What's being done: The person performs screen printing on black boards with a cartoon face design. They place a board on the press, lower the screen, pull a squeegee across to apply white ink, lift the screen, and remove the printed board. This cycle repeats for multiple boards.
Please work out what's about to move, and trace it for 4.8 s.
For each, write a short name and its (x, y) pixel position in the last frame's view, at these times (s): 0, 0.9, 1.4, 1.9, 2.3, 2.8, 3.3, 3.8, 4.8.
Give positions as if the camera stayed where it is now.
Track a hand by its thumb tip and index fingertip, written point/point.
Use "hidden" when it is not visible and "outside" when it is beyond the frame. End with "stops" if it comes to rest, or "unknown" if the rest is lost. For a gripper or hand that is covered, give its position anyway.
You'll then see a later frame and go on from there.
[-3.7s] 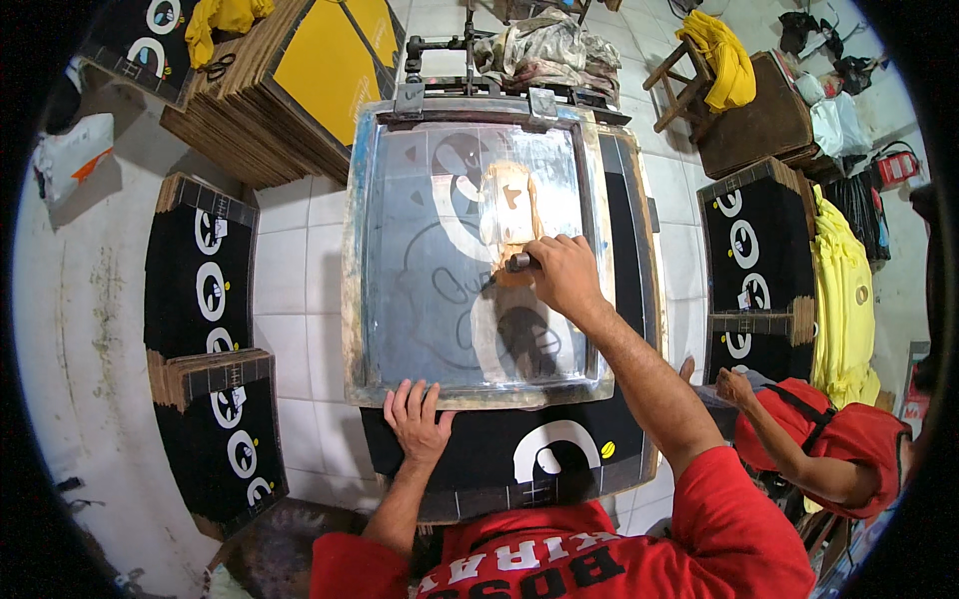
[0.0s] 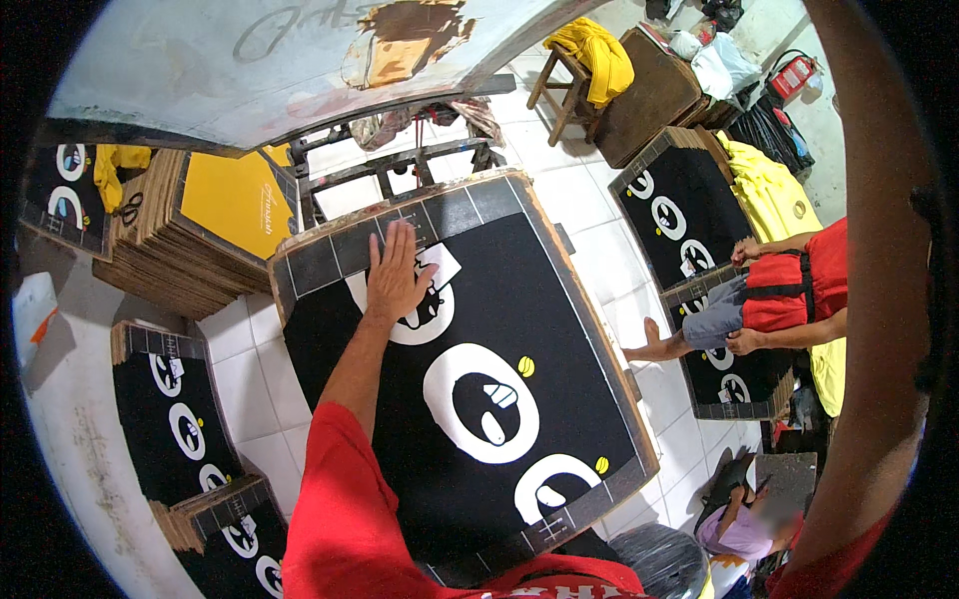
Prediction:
screen printing frame: (300, 67) hidden hidden (308, 70) (310, 73) (340, 272) (410, 336) stops
small squeegee: hidden hidden hidden hidden hidden (611, 145) (463, 344) (445, 321) (426, 261)
left hand: (438, 271)/(414, 231) (448, 271)/(418, 235) (428, 231)/(397, 206) (461, 333)/(448, 287) (439, 260)/(417, 227) (279, 515)/(271, 414) (386, 480)/(419, 491) (439, 487)/(420, 472) (447, 486)/(428, 470)

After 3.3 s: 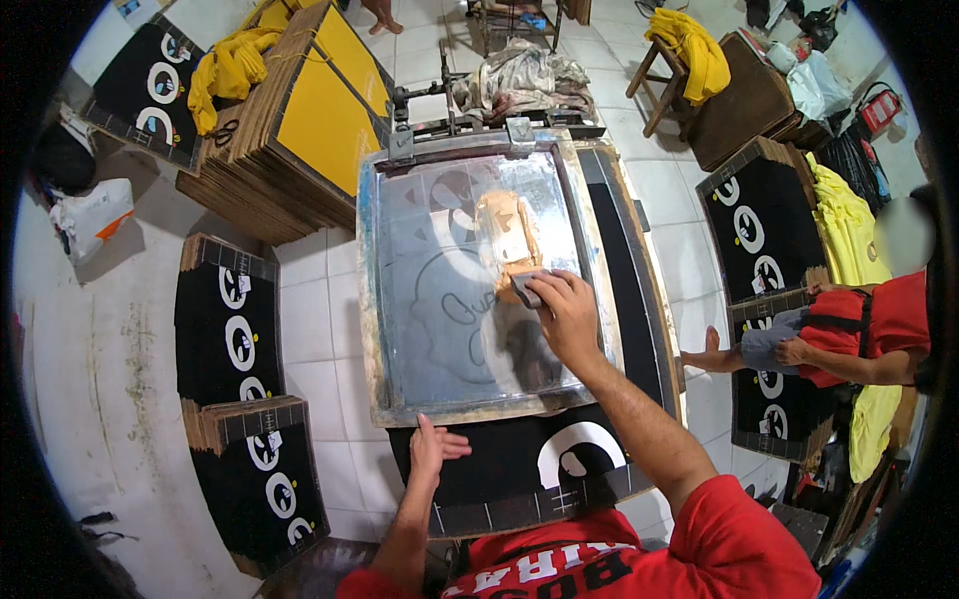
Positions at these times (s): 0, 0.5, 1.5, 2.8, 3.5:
small squeegee: (527, 289) (516, 267) (508, 211) (502, 194) (529, 286)
left hand: (422, 411)/(450, 431) (470, 431)/(457, 410) (478, 432)/(465, 411) (477, 431)/(463, 410) (479, 419)/(458, 400)
right hand: (544, 305)/(534, 283) (523, 272)/(520, 260) (514, 220)/(509, 206) (510, 203)/(510, 190) (550, 305)/(535, 284)

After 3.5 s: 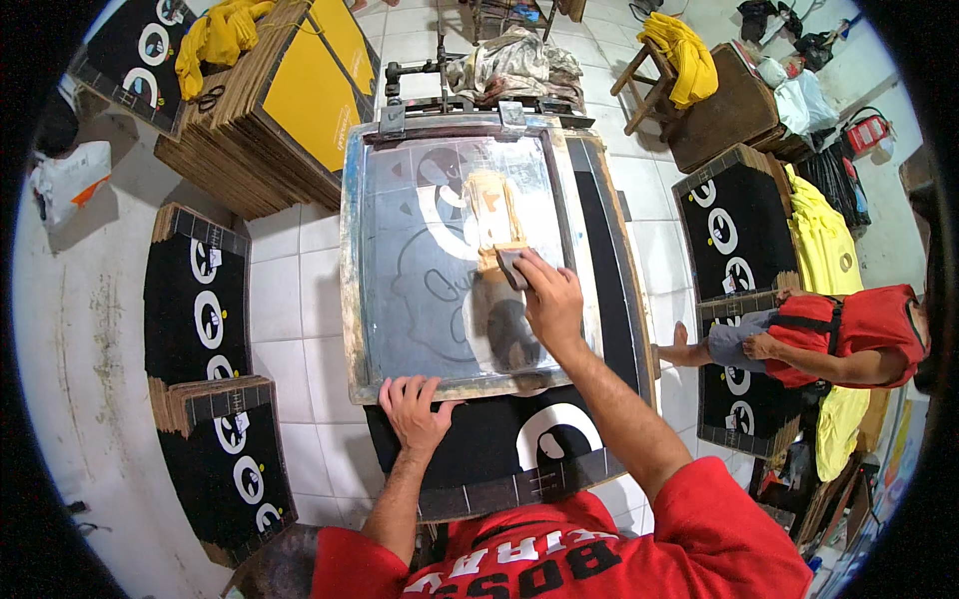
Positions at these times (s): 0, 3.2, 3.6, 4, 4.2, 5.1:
screen printing frame: (462, 258) hidden hidden (486, 1) (521, 11) (493, 17)
small squeegee: (514, 265) hidden hidden hidden outside outside
left hand: (457, 399)/(436, 379) (508, 176)/(485, 122) (314, 308)/(292, 302) (416, 492)/(422, 495) (432, 493)/(434, 493) (255, 492)/(258, 494)

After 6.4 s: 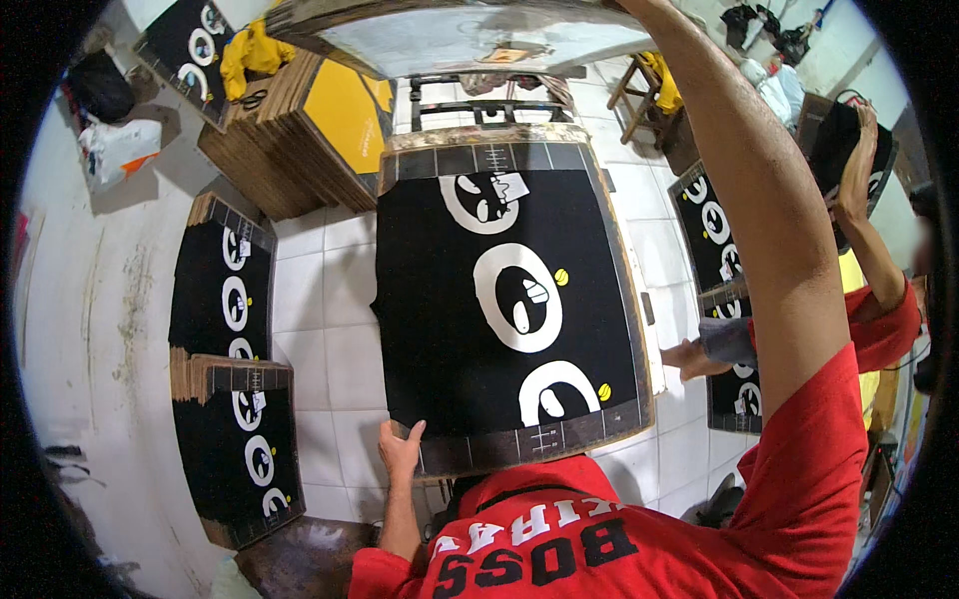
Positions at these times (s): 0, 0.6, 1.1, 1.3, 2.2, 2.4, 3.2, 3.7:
screen printing frame: (465, 37) (464, 35) (490, 115) (479, 191) (474, 236) stops
small squeegee: outside (590, 9) (582, 42) (554, 205) (506, 210) (511, 232) (501, 167) (511, 192)
left hand: (421, 422)/(398, 428) (425, 418)/(392, 416) (413, 372)/(376, 360) (362, 305)/(379, 292) (470, 367)/(447, 335) (470, 369)/(450, 337) stops
right hand: outside outside (589, 53)/(590, 12) (573, 226)/(565, 196) (513, 214)/(511, 209) (524, 233)/(516, 225) (508, 175)/(505, 166) (520, 196)/(516, 185)

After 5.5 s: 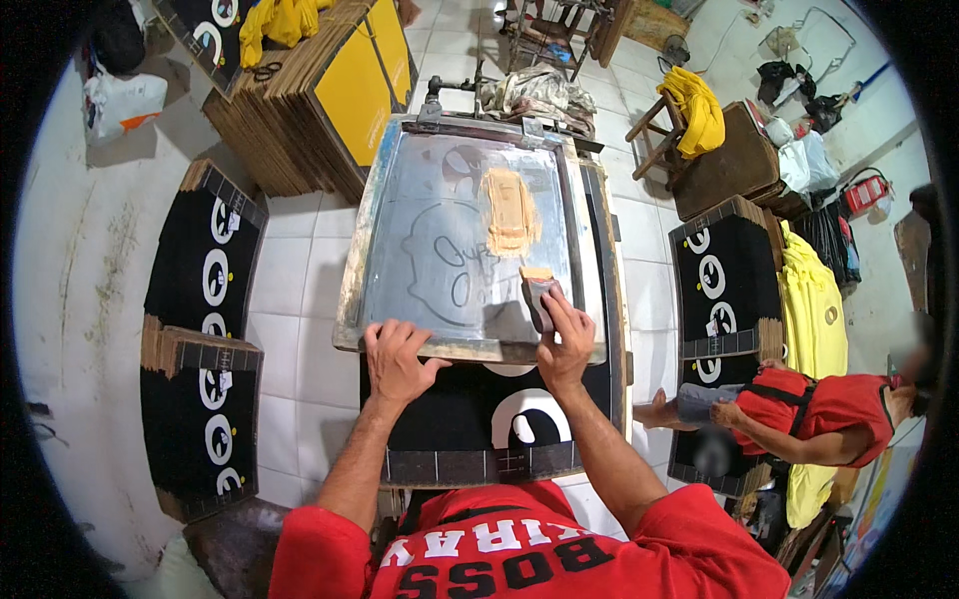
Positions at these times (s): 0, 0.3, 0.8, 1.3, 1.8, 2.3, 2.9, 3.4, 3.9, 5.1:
screen printing frame: (468, 240) (497, 150) (536, 46) (541, 57) (547, 50) (533, 37) (513, 48) (516, 50) (495, 41) (469, 249)
small squeegee: (539, 297) (629, 112) (683, 2) (680, 3) outside outside (673, 3) hidden hidden (519, 264)
board with black cartoon-print fabric: hidden hidden hidden (396, 374) (292, 368) (110, 363) (400, 339) (491, 325) (490, 323) (494, 314)
left hand: (445, 362)/(429, 337) (394, 246)/(327, 193) (402, 474)/(401, 474) (384, 476)/(382, 468) (241, 440)/(240, 441) (147, 567)/(148, 562) (304, 468)/(309, 481) (388, 439)/(364, 436) (389, 438)/(359, 430) (366, 339)/(381, 355)
right hand: (551, 328)/(547, 294) (643, 141)/(646, 108) (677, 14)/outside (678, 7)/outside outside outside outside outside outside (530, 284)/(526, 259)

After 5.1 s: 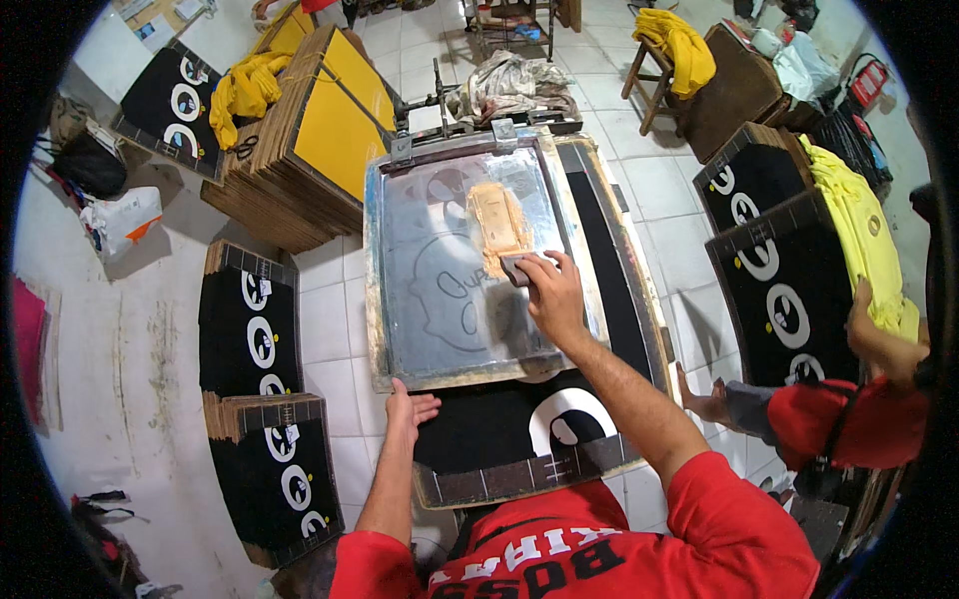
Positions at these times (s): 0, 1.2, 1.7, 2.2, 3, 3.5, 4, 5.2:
screen printing frame: (477, 262) (476, 262) (476, 262) (476, 262) (476, 262) (476, 262) (476, 262) (441, 124)
small squeegee: (518, 270) (518, 211) (515, 241) (502, 188) (514, 231) (514, 229) (504, 248) outside
left hand: (398, 374)/(418, 385) (480, 400)/(458, 374) (484, 397)/(461, 369) (486, 399)/(464, 371) (483, 398)/(465, 370) (481, 399)/(462, 370) (482, 396)/(459, 370) (351, 393)/(340, 394)
right hand: (536, 286)/(523, 262) (516, 221)/(525, 210) (524, 241)/(520, 231) (508, 197)/(505, 183) (519, 229)/(516, 218) (523, 231)/(518, 223) (522, 254)/(512, 242) (540, 6)/outside

